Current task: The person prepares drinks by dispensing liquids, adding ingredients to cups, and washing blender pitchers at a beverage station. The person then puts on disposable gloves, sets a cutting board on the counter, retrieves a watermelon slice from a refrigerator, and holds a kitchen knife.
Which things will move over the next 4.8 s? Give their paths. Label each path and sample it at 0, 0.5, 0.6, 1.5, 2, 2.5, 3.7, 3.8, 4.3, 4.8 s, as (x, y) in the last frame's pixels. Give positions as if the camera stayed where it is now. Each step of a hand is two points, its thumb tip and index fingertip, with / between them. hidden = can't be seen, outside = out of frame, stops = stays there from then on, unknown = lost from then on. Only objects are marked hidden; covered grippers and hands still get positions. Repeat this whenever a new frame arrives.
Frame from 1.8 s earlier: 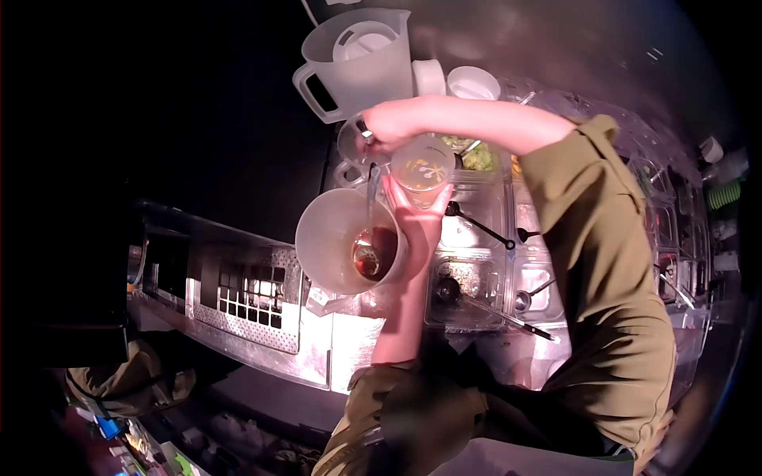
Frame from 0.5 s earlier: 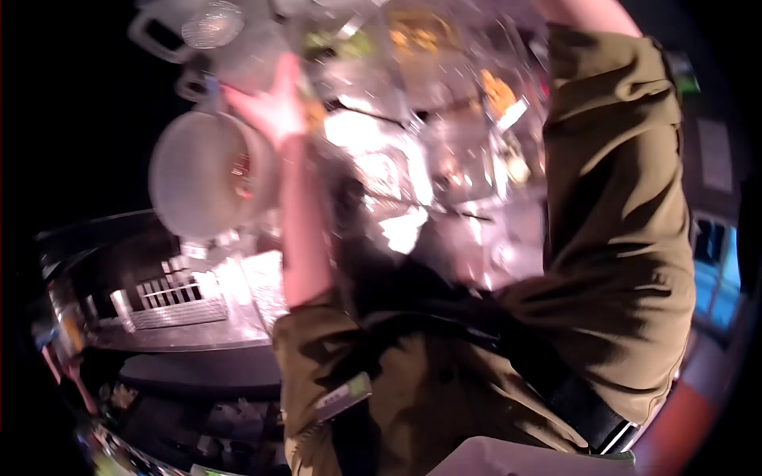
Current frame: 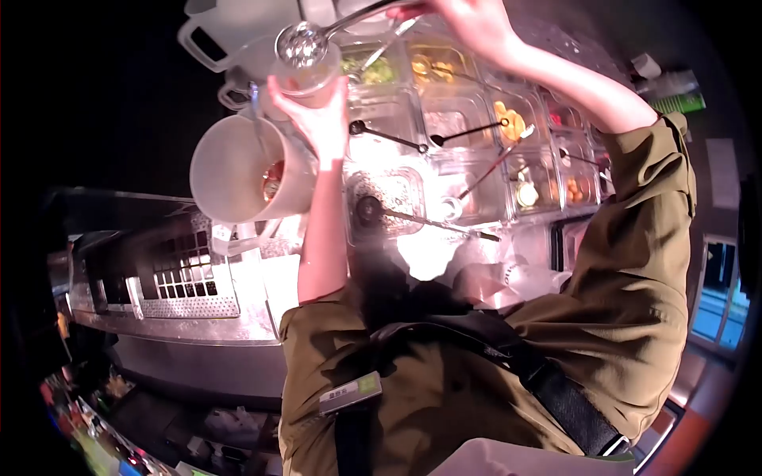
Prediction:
clear plastic cup with fruit pieces: (307, 71) (357, 308) (267, 352) hidden hidden hidden hidden hidden hidden hidden
perforated metal scoop: (327, 30) (286, 33) hidden hidden hidden hidden hidden hidden hidden hidden
left hand: (348, 83)/(272, 79) (395, 330)/(298, 295) (314, 368)/(227, 343) unknown
right hand: outside (283, 43)/(285, 35) (275, 33)/(288, 21) unknown

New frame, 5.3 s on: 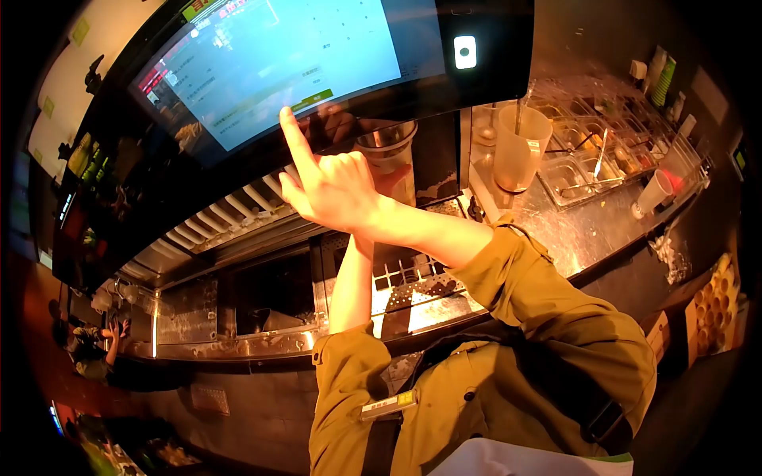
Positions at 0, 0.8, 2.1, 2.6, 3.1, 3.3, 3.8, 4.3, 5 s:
clear plastic cup with fruit pieces: hidden (392, 162) (390, 162) (392, 161) (387, 162) (390, 162) (395, 142) (430, 218) (558, 203)
right hand: (288, 183)/(295, 110) (287, 179)/(294, 112) (289, 177)/(287, 120) (309, 172)/(303, 110) (294, 171)/(283, 117) (295, 173)/(289, 115) (358, 137)/(380, 72) (597, 168)/(601, 156) (592, 161)/(594, 164)

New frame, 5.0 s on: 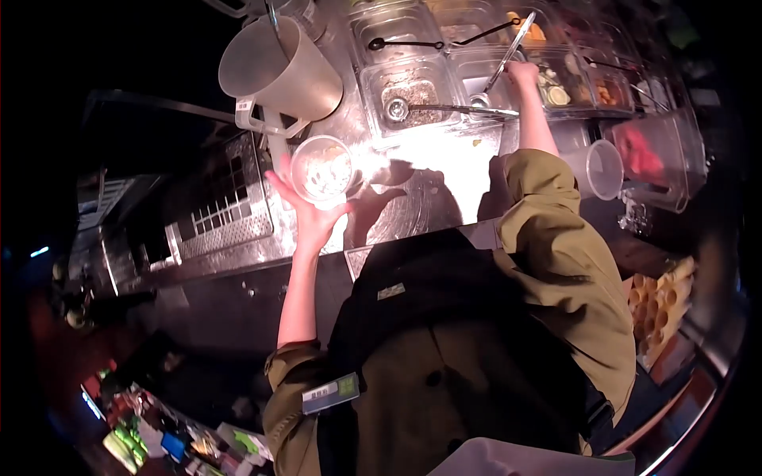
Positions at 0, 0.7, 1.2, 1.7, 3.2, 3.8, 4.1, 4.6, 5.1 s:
clear plastic cup with fruit pieces: (321, 170) (326, 163) (326, 163) (326, 163) (326, 163) (326, 163) (326, 163) (330, 162) (206, 254)
clear square ingredient container: (486, 86) (496, 75) (505, 65) (433, 4) (479, 29) (492, 75) (494, 84) stops
long metal ladle with hooked handle: (504, 64) (530, 103) (543, 106) (528, 91) (519, 21) (511, 81) (515, 96) stops
left hand: (355, 200)/(263, 175) (468, 58)/(464, 42) (476, 35)/(474, 27) (269, 48)/(268, 11) (392, 10)/outside (474, 52)/(469, 33) (324, 153)/(259, 128) (354, 161)/(298, 166) (210, 239)/(185, 278)
right hand: (502, 63)/(509, 67) (529, 86)/(530, 86) (542, 99)/(541, 89) (527, 134)/(543, 105) (585, 115)/(587, 98) (520, 121)/(531, 112) (496, 138)/(502, 121) (462, 178)/(453, 160) (489, 191)/(473, 181)

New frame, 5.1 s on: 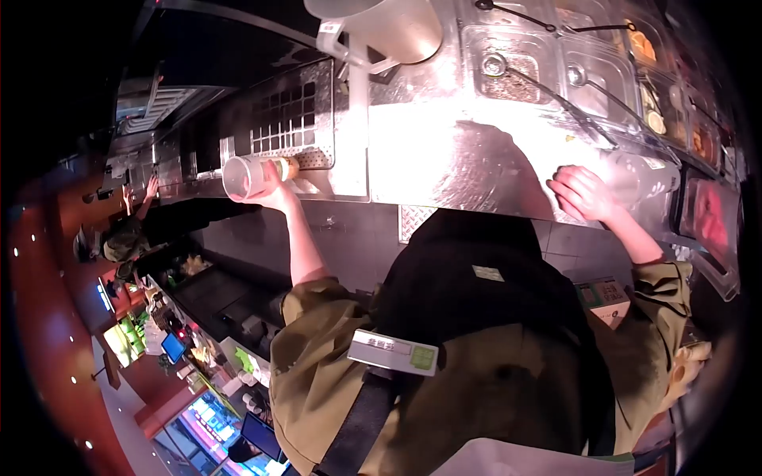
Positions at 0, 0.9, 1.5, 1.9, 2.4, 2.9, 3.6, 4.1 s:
frosted plastic cup with order label: (637, 178) (669, 225) (692, 268) (378, 149) (410, 155) (410, 155) (410, 155) hidden
clear rectangular tub with tongs: hidden hidden hidden hidden hidden (739, 273) (627, 337) (354, 302)
left hand: (264, 162)/(228, 196) (400, 183)/(399, 173) (661, 304)/(667, 258) (443, 151)/(398, 160) (644, 236)/(632, 215) (709, 291)/(708, 280) (527, 365)/(523, 348) (384, 332)/(387, 335)
right hand: (569, 196)/(558, 180) (651, 248)/(679, 231) (693, 304)/(688, 256) (672, 304)/(670, 287) unknown

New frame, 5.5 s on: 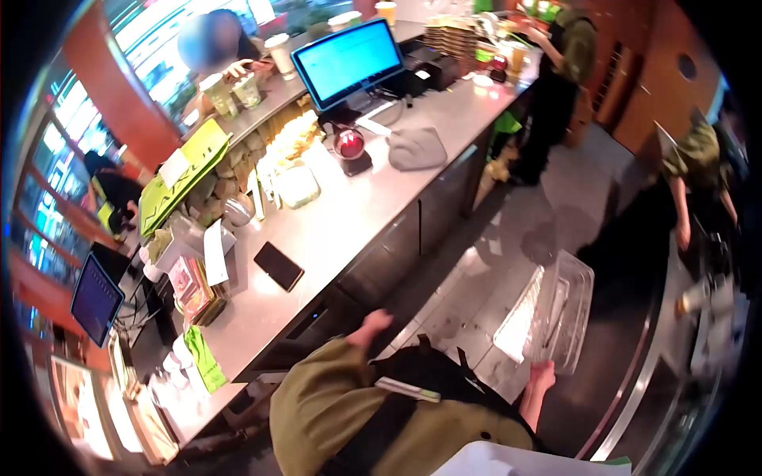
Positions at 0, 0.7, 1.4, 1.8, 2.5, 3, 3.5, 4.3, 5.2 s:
clear rectangular tub with tongs: (560, 313) (601, 172) (630, 133) (634, 117) (665, 140) (700, 178) (727, 223) (737, 295) hidden
left hand: (391, 321)/(387, 321) (521, 185)/(520, 193) (578, 134)/(576, 139) (591, 109)/(589, 110) (653, 95)/(653, 96) (704, 104)/(709, 103) unknown
right hand: (550, 361)/(544, 365) (608, 191)/(606, 193) (625, 140)/(623, 144) (631, 123)/(628, 124) (659, 138)/(657, 139) (694, 173)/(693, 172) (722, 215)/(721, 214) (735, 285)/(733, 284) unknown

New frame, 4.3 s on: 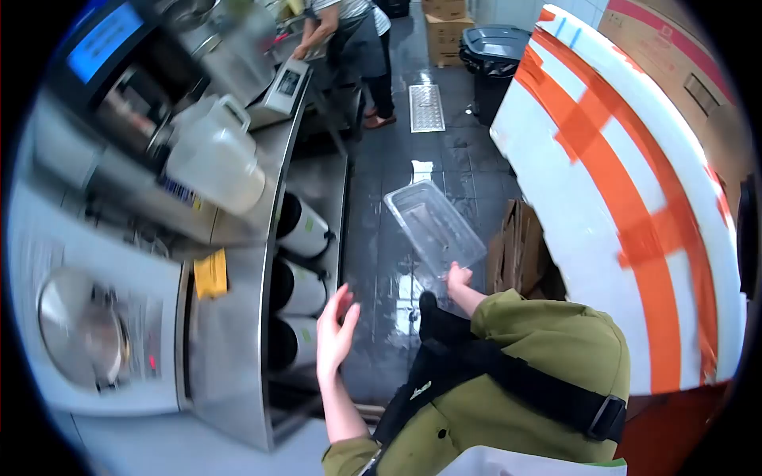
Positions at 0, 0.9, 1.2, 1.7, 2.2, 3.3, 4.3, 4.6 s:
clear rectangular tub with tongs: (435, 228) (436, 39) (420, 7) outside outside outside stops
left hand: (360, 312)/(348, 292) (394, 12)/(395, 12) (406, 6)/(405, 8) outside outside outside outside outside
right hand: (454, 263)/(451, 272) (448, 55)/(446, 58) (434, 17)/(433, 19) outside outside outside outside outside

